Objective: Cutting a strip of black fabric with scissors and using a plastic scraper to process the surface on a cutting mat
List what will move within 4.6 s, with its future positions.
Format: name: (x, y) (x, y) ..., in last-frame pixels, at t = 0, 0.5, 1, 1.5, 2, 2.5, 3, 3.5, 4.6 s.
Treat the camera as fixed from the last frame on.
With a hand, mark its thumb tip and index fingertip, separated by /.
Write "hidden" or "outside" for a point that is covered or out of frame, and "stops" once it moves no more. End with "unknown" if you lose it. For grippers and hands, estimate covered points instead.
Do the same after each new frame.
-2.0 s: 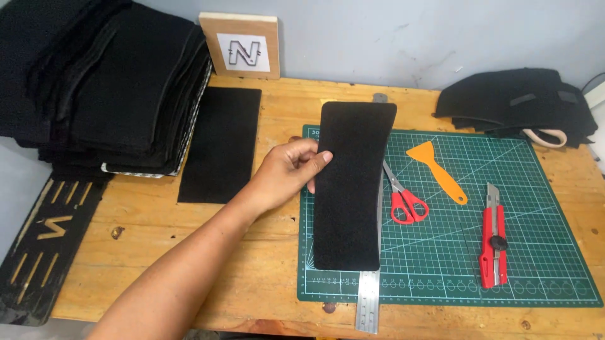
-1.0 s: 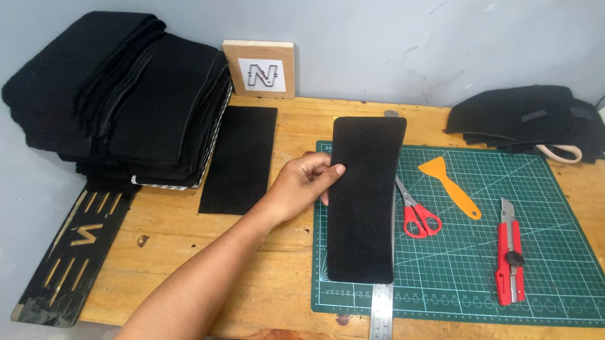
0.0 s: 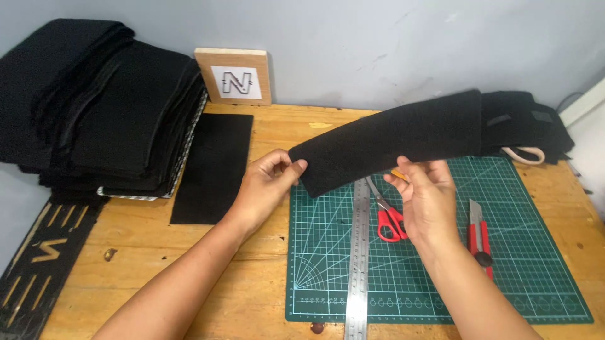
black fabric strip with rounded corners: (388, 140) (365, 138) (352, 140) (339, 165) (321, 200) (325, 203) (323, 206) (319, 233) (316, 248)
red-handled scissors: (384, 208) (384, 208) (384, 208) (384, 208) (384, 208) (384, 208) (382, 203) (391, 184) (372, 177)
left hand: (300, 163)/(298, 169) (279, 143)/(281, 139) (269, 137)/(272, 129) (262, 136)/(264, 127) (279, 142)/(278, 131) (290, 147)/(287, 137) (282, 148)/(281, 140) (297, 158)/(297, 146) (306, 166)/(309, 154)
right hand: (402, 161)/(412, 156) (408, 158)/(412, 151) (404, 157)/(408, 153) (413, 157)/(411, 147) (352, 194)/(354, 177) (388, 180)/(388, 172) (380, 215)/(393, 210) (383, 198)/(394, 186) (361, 206)/(366, 172)

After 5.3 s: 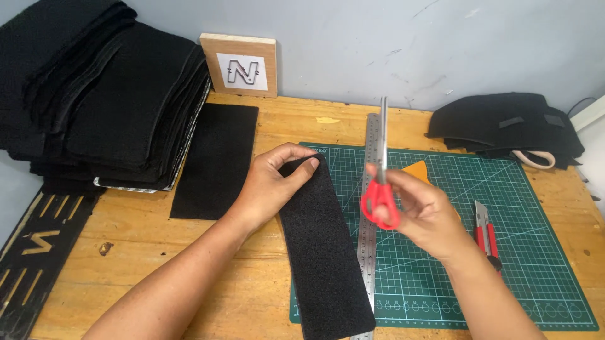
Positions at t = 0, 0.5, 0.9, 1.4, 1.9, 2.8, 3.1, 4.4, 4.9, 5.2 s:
black fabric strip with rounded corners: (323, 248) (321, 250) (304, 258) (304, 258) (303, 259) (303, 259) (304, 261) (300, 261) stops
red-handled scissors: (381, 179) (361, 184) (352, 189) (354, 189) (354, 187) (357, 194) stops
left hand: (315, 164)/(319, 153) (318, 168)/(320, 158) (324, 173)/(330, 160) (325, 179)/(332, 165) (325, 178)/(334, 167) (327, 178)/(333, 168) (329, 178)/(335, 169) (332, 180)/(337, 173) (328, 180)/(336, 169) (326, 181)/(334, 171)
right hand: (372, 215)/(372, 173) (365, 215)/(361, 176) (363, 226)/(356, 178) (366, 220)/(358, 176) (365, 217)/(357, 176) (360, 230)/(353, 189) (357, 231)/(351, 191) (367, 220)/(356, 184) (365, 230)/(356, 182) (366, 228)/(355, 180)

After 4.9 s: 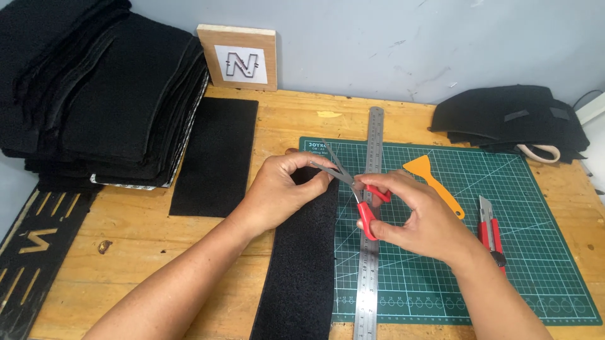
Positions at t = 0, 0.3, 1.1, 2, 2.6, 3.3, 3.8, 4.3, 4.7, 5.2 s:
black fabric strip with rounded corners: (301, 259) (299, 258) (297, 258) (332, 265) (312, 237) (294, 235) (293, 237) (287, 241) (283, 244) (287, 239)
red-handled scissors: (358, 190) (357, 190) (360, 189) (360, 180) (380, 165) (369, 172) (368, 173) (361, 178) (356, 179) (382, 168)
left hand: (330, 176)/(338, 165) (328, 177)/(336, 166) (331, 177)/(337, 167) (335, 196)/(340, 168) (317, 154)/(324, 150) (318, 159)/(326, 154) (316, 163)/(322, 162) (318, 163)/(324, 161) (317, 165)/(326, 165) (314, 159)/(321, 158)
right hand: (368, 227)/(359, 178) (368, 225)/(358, 176) (374, 225)/(363, 177) (352, 212)/(356, 178) (365, 192)/(376, 163) (361, 201)/(368, 167) (360, 205)/(365, 170) (361, 213)/(361, 178) (358, 214)/(357, 180) (385, 209)/(381, 173)

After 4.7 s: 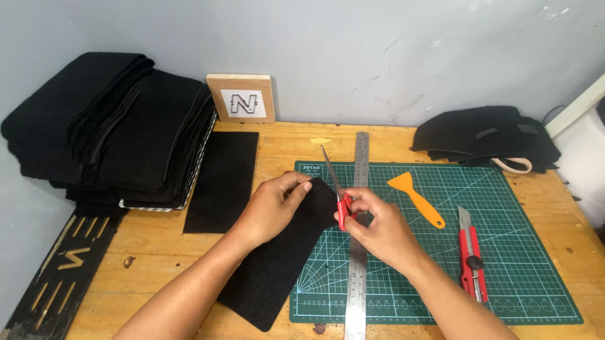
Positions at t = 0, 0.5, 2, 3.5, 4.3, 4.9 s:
black fabric strip with rounded corners: (279, 252) (284, 248) (292, 256) (313, 230) (338, 227) (389, 167)
red-handled scissors: (339, 194) (355, 182) (366, 196) (404, 197) (410, 203) (410, 203)
left hand: (306, 184)/(315, 183) (305, 179)/(310, 178) (327, 202)/(341, 197) (286, 165)/(287, 165) (306, 161)/(309, 161) (328, 212)/(328, 209)
right hand: (343, 224)/(341, 195) (363, 218)/(359, 187) (381, 223)/(370, 194) (412, 225)/(434, 222) (359, 227)/(370, 233) (402, 179)/(403, 186)

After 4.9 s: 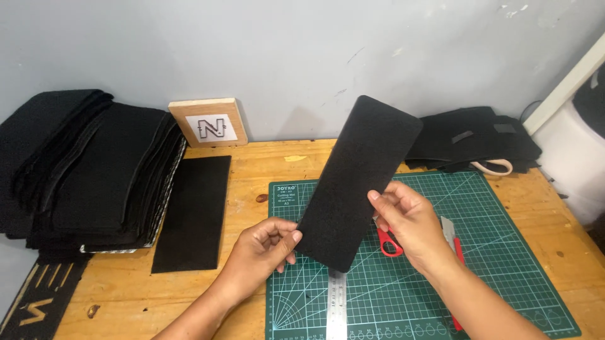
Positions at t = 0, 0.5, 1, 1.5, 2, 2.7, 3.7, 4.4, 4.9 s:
black fabric strip with rounded corners: (357, 183) (350, 189) (345, 208) (349, 195) (262, 165) (253, 158) (257, 162) (254, 166) (257, 168)
orange plastic scraper: (369, 197) (369, 197) (369, 197) (369, 197) (369, 197) (368, 186) (379, 292) (354, 299) (334, 317)
steel ruler: (337, 281) (337, 281) (337, 281) (337, 281) (337, 281) (337, 281) (376, 234) (361, 230) (361, 230)
left hand: (298, 236)/(298, 233) (299, 237)/(301, 230) (282, 223)/(286, 213) (298, 242)/(295, 208) (246, 197)/(253, 193) (237, 192)/(243, 186) stops
right hand: (372, 195)/(373, 203) (364, 202)/(367, 207) (365, 216)/(355, 204) (366, 214)/(358, 227) (397, 204)/(411, 207) (389, 194)/(390, 164) (392, 313)/(409, 294) (379, 339)/(372, 301) outside/(348, 316)

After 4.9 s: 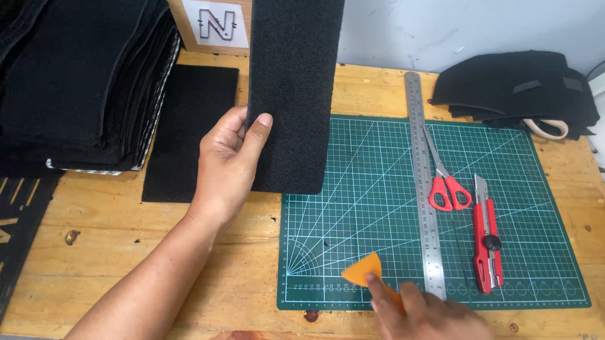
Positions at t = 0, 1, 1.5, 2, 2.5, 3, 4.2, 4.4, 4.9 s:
black fabric strip with rounded corners: (292, 87) (289, 76) (285, 75) (270, 67) (267, 67) (283, 74) (315, 102) (326, 115) (337, 155)
orange plastic scraper: (372, 278) (370, 161) (333, 237) (326, 219) (328, 228) (389, 197) (425, 221) (444, 201) (492, 269)
left hand: (266, 119)/(273, 113) (263, 113)/(272, 109) (261, 116)/(269, 108) (246, 107)/(253, 96) (243, 103)/(251, 97) (259, 112)/(267, 107) (288, 140)/(294, 137) (299, 151)/(308, 142) (318, 188)/(316, 185)
right hand: (378, 301)/(375, 272) (363, 173)/(366, 173) (362, 266)/(347, 231) (341, 242)/(338, 212) (346, 249)/(348, 235) (381, 208)/(388, 210) (425, 247)/(408, 228) (436, 231)/(431, 207) (481, 300)/(471, 271)

